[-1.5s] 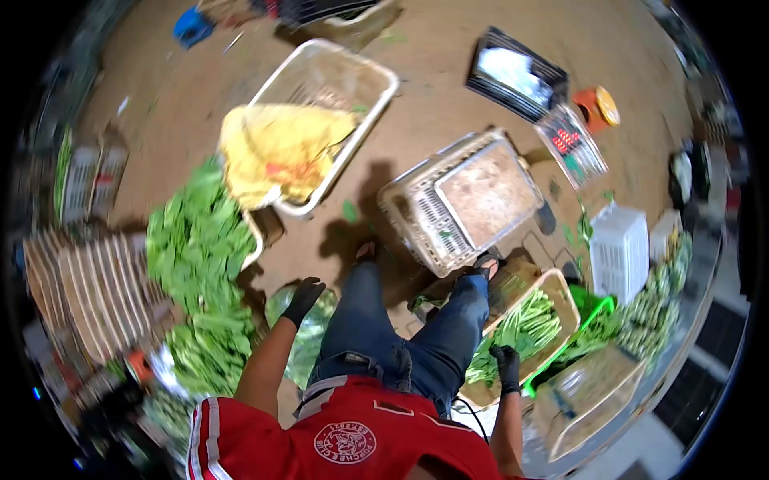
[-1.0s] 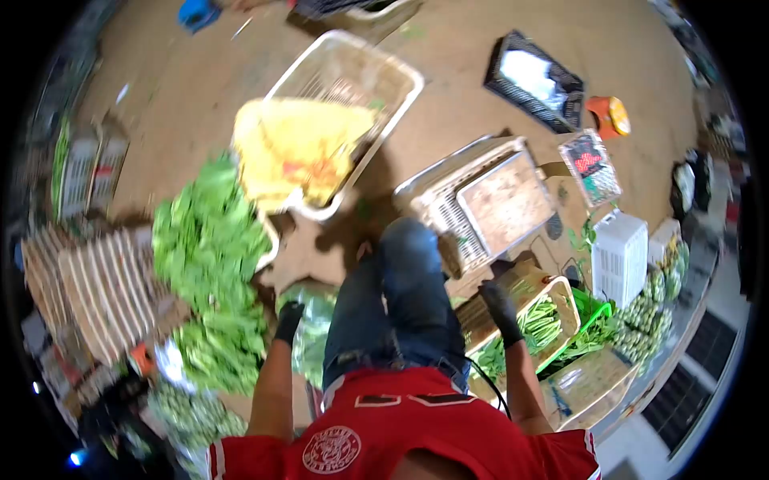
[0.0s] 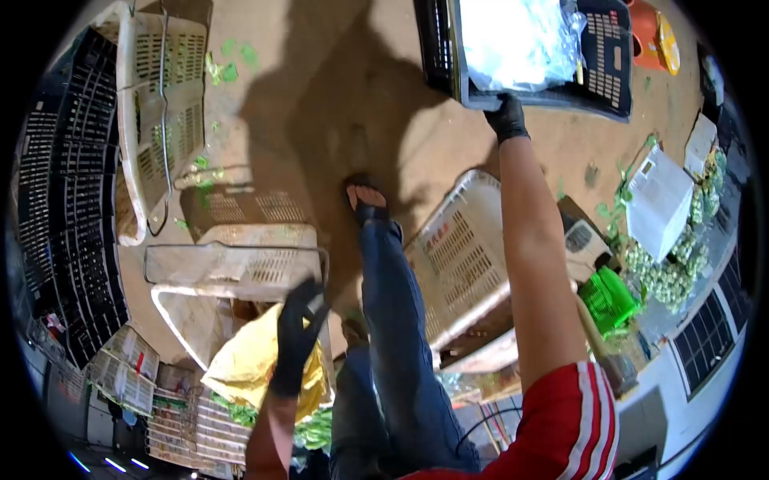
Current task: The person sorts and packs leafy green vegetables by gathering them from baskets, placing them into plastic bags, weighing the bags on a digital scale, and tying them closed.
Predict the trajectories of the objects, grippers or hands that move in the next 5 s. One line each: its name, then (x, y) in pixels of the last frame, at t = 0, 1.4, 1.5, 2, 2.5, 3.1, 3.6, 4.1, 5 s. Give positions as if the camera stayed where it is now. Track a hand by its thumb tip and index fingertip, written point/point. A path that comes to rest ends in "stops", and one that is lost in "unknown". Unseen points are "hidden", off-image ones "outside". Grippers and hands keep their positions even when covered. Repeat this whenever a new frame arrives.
black plastic crate of bags: (535, 54) (295, 395) (295, 399) (372, 471) stops
clear plastic bag: hidden (275, 416) (285, 397) outside (390, 465) (467, 435) (479, 457) (475, 468) outside
left hand: (327, 305)/(313, 278) (325, 441)/(313, 431) (323, 444)/(308, 434) (309, 457)/(293, 460) (308, 464)/(316, 462) (429, 451)/(437, 445) (472, 479)/(471, 476) (406, 453)/(414, 451) outside/(435, 475)
right hand: (488, 93)/(486, 89) (302, 427)/(285, 430) (289, 397)/(284, 391) outside outside/(511, 471) (531, 457)/(536, 449) (518, 451)/(522, 447) (498, 474)/(496, 468) outside

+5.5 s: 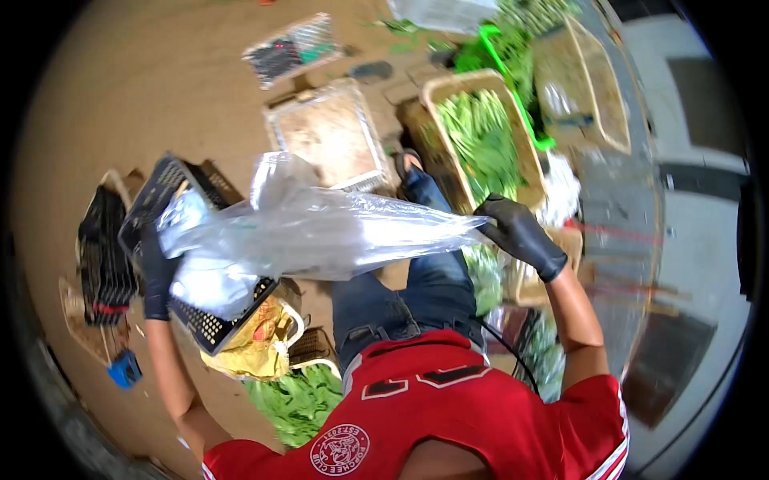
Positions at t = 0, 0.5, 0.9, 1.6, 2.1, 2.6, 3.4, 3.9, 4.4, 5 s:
clear plastic bag: (324, 230) (346, 195) (342, 189) (335, 179) (317, 130) (344, 130) (358, 126) stops
bunch of leafy greens: hidden hidden hidden hidden hidden hidden (526, 138) (511, 119) (497, 114) (487, 107)
left hand: (179, 250)/(158, 217) (255, 183)/(257, 170) (127, 99)/(127, 91) (216, 172)/(205, 166) (311, 160)/(313, 153) (297, 160)/(303, 152) (450, 113)/(431, 107) (511, 113)/(508, 105) (492, 110)/(485, 106) (484, 107)/(481, 102)
right hand: (480, 232)/(480, 220) (446, 141)/(447, 134) (570, 30)/(566, 12) (397, 62)/(397, 54) (353, 127)/(346, 118) (377, 132)/(374, 122) (526, 135)/(528, 134) (520, 120)/(518, 123) (497, 96)/(499, 93) (494, 93)/(493, 89)

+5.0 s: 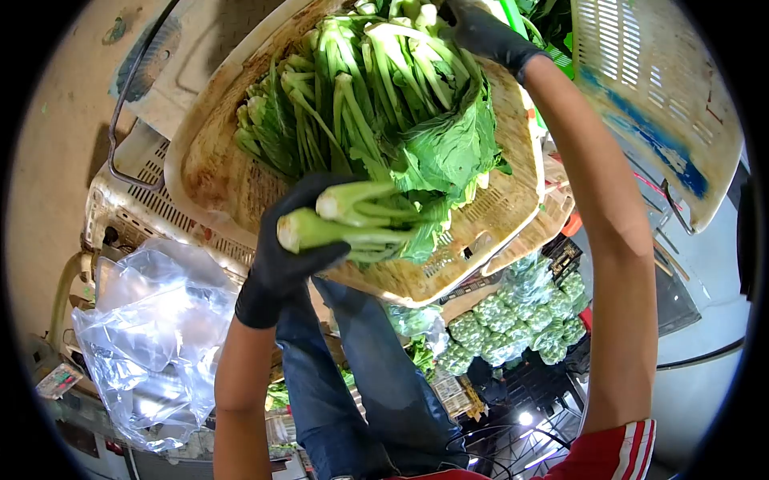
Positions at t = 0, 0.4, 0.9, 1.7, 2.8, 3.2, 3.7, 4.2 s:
bunch of leafy greens: (367, 222) (395, 237) (471, 205) (436, 274) (378, 170) (395, 137) (420, 116) (484, 194)
left hand: (347, 250)/(344, 182) (402, 263)/(404, 200) (478, 256)/(509, 221) (471, 371)/(488, 351) (400, 154)/(383, 122) (396, 80)/(386, 63) (424, 121)/(412, 86) (517, 254)/(523, 221)
right hand: (429, 20)/outside (510, 98)/(507, 81) (537, 226)/(537, 219) (533, 56)/outside (379, 25)/outside (378, 27)/outside (444, 52)/(438, 27) (516, 209)/(522, 188)

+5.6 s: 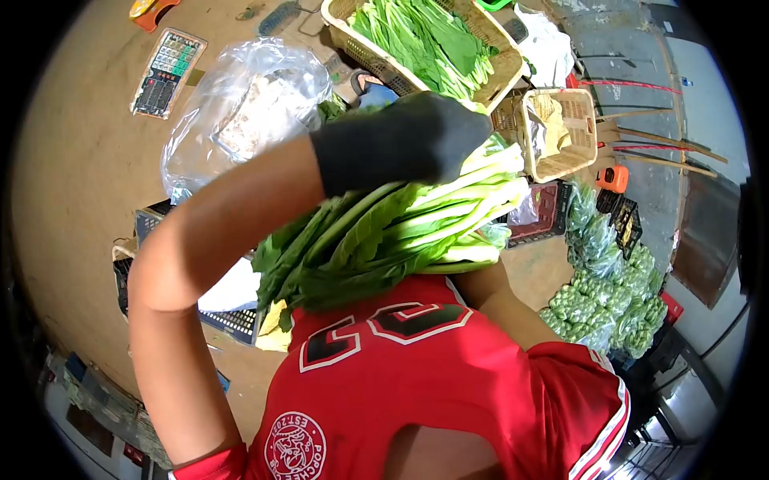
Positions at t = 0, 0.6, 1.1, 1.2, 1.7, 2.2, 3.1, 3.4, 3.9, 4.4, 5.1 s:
clear plastic bag: (246, 110) (246, 110) (246, 110) (246, 110) (246, 110) (246, 110) (246, 110) (246, 110) (246, 110) (246, 110) (200, 168)
bunch of leafy greens: (384, 228) (409, 225) (417, 218) (416, 225) (394, 239) (408, 198) (422, 187) (373, 157) (256, 106) (251, 131) (224, 120)
leafy green stalk: hidden hidden hidden hidden (372, 122) (382, 75) hidden hidden hidden hidden hidden
left hand: (454, 162)/(475, 136) (555, 158)/(570, 152) (567, 145)/(573, 135) (553, 174)/(569, 162) (515, 223)/(515, 198) (494, 59)/(489, 48) unknown
right hand: (466, 253)/(468, 250) (497, 244)/(498, 241) (479, 220)/(480, 217) (477, 220)/(478, 217) (491, 226)/(490, 223) (509, 239)/(507, 236) (486, 202)/(483, 201) (458, 145)/(455, 144) (201, 132)/(205, 131) (208, 160)/(209, 149) (254, 159)/(254, 160)

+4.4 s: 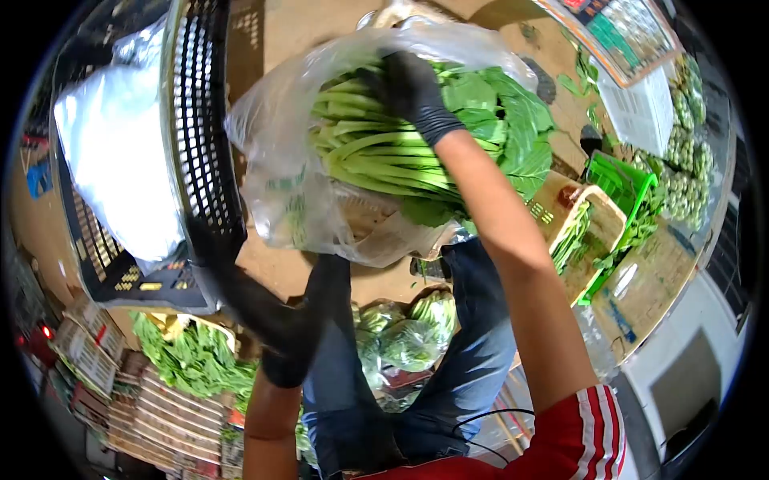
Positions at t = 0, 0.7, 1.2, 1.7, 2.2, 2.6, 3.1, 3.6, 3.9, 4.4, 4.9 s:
clear plastic bag: (336, 150) (412, 178) (417, 194) (472, 168) (463, 148) stops
bunch of leafy greens: (427, 138) (539, 195) (486, 208) (482, 151) (437, 116) stops
bunch of leafy greens: hidden hidden hidden hidden hidden hidden (548, 257) (576, 274) (591, 305) (581, 277) (604, 285)
right hand: (360, 71)/(382, 62) (477, 336)/(461, 311) (585, 336)/(590, 318) (664, 317)/(687, 290) (650, 339)/(654, 322) (512, 350)/(513, 345) (571, 227)/(574, 230) (588, 269)/(587, 268) (604, 297)/(602, 295) (596, 265)/(593, 264) (619, 279)/(615, 271)

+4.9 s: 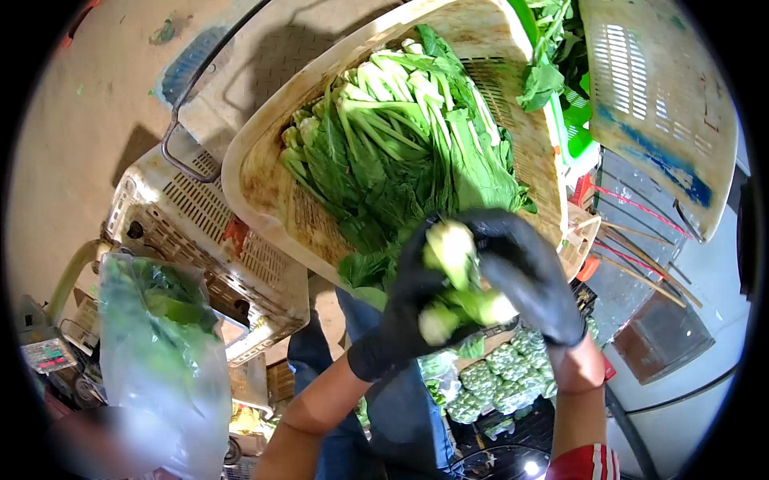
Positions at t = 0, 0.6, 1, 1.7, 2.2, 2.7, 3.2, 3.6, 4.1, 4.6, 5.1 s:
bunch of leafy greens: (445, 288) (398, 305) (421, 311) (401, 303) (406, 302) (419, 310) (377, 325) (412, 471) outside outside outside
loose green leaf: hidden (550, 161) (613, 22) hidden hidden hidden hidden hidden hidden hidden hidden
left hand: (462, 312)/(450, 263) (394, 294)/(402, 253) (389, 288)/(408, 259) (357, 283)/(371, 256) (335, 267)/(357, 251) (348, 276)/(375, 255) (312, 311)/(344, 289) outside outside outside outside
right hand: (486, 245)/(472, 212) (574, 56)/(570, 31) (482, 82)/(491, 41) (509, 124)/(498, 110) (470, 122)/(461, 98) (595, 81)/(593, 56) (459, 96)/(478, 66) (627, 441)/(667, 399) outside outside outside

